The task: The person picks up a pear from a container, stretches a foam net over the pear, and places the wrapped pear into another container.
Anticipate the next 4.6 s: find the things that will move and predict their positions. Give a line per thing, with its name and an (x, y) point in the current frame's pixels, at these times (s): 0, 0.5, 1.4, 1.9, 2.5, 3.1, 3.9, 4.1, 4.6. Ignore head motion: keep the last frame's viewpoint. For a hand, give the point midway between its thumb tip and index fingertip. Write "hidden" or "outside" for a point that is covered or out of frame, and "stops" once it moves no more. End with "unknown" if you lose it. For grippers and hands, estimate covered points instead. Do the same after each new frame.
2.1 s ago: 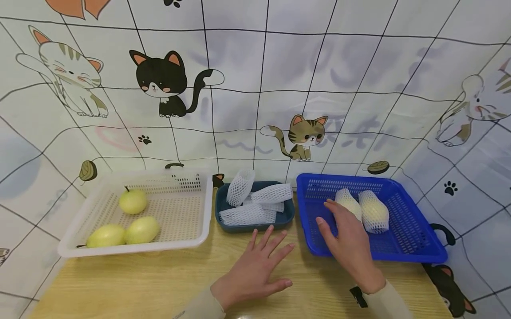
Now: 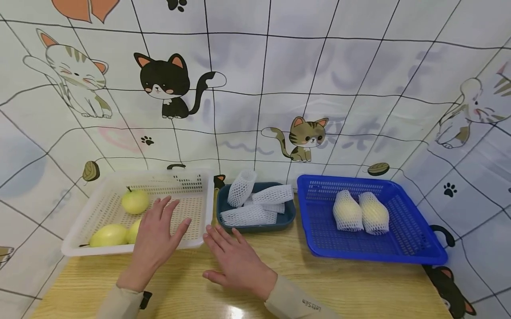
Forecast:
yellow pear: (135, 231) (141, 231) (149, 230) (150, 228) (150, 228) (153, 214) (203, 202) (215, 206) (241, 232)
left hand: (185, 211) (168, 208) (160, 219) (159, 227) (157, 229) (162, 215) (211, 200) (223, 204) (247, 223)

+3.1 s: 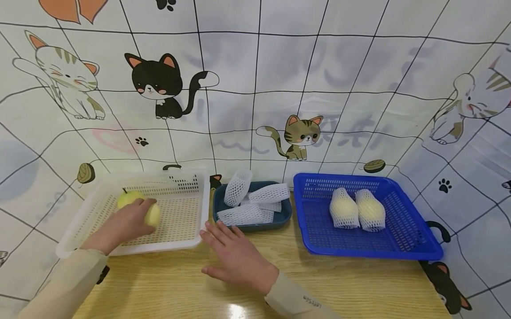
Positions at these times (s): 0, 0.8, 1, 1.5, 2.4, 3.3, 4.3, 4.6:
yellow pear: (148, 215) (197, 202) (209, 206) (235, 232) (248, 249) (252, 254) stops
left hand: (158, 216) (206, 200) (218, 204) (243, 223) (246, 236) (251, 259) (244, 246) (243, 239)
right hand: (205, 250) (249, 225) (254, 228) (264, 234) (258, 252) (258, 253) (271, 248) (269, 235)

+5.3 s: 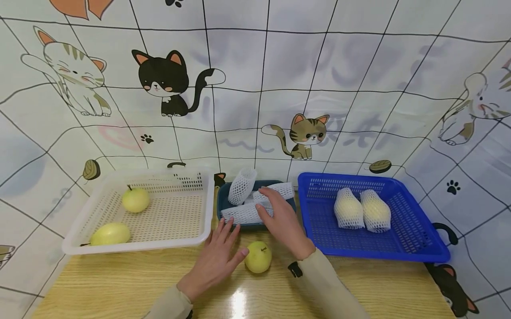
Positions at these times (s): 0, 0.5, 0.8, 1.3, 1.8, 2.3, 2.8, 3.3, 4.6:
white foam net: (242, 187) (242, 187) (242, 187) (243, 186) (252, 186) (262, 196) (270, 206) (273, 212) (269, 218)
right hand: (261, 197) (254, 183) (251, 182) (254, 185) (267, 187) (280, 200) (292, 212) (295, 221) (291, 231)

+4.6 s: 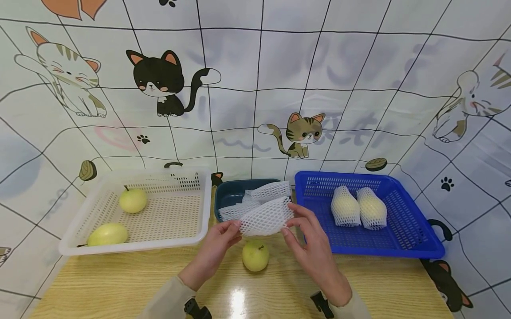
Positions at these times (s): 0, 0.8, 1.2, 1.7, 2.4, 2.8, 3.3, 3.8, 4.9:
white foam net: (266, 217) (262, 219) (260, 229) (263, 253) (245, 259) (246, 261) (252, 242) (256, 249) (259, 250)
left hand: (246, 223) (240, 221) (239, 218) (249, 225) (254, 227) (252, 227) (247, 223) (251, 229) (251, 235)
right hand: (287, 229) (286, 235) (300, 221) (272, 221) (258, 231) (269, 232) (273, 227) (272, 229) (274, 237)

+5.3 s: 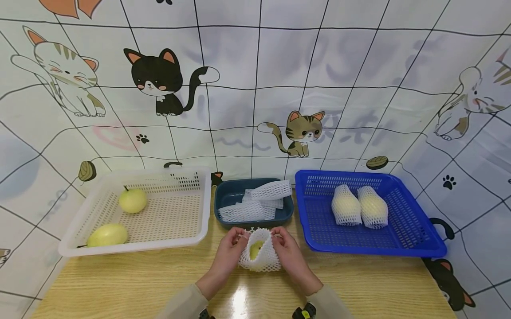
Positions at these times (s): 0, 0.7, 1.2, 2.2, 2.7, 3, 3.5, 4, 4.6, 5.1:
left hand: (252, 235) (247, 238) (246, 241) (248, 249) (248, 249) (247, 248) (248, 249) (247, 250) (245, 253) (260, 251)
right hand: (273, 237) (271, 236) (270, 238) (274, 243) (274, 245) (274, 244) (273, 245) (272, 248) (280, 247) (267, 251)

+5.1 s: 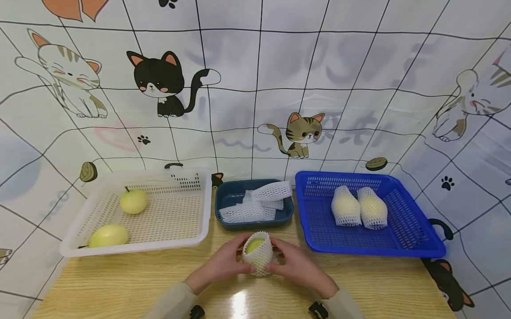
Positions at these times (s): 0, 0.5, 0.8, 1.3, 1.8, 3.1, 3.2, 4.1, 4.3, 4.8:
yellow pear: (257, 253) (258, 252) (259, 251) (255, 241) (251, 235) (252, 234) (253, 234) (269, 234) (273, 232) (299, 224)
white foam net: (258, 254) (259, 252) (259, 251) (255, 240) (250, 233) (252, 234) (253, 234) (269, 234) (273, 232) (299, 224)
left hand: (260, 251) (262, 253) (263, 253) (257, 235) (248, 227) (252, 227) (252, 227) (248, 226) (249, 225) (270, 231)
right hand: (267, 252) (266, 256) (265, 255) (268, 239) (269, 246) (277, 227) (275, 225) (275, 225) (278, 224) (305, 215)

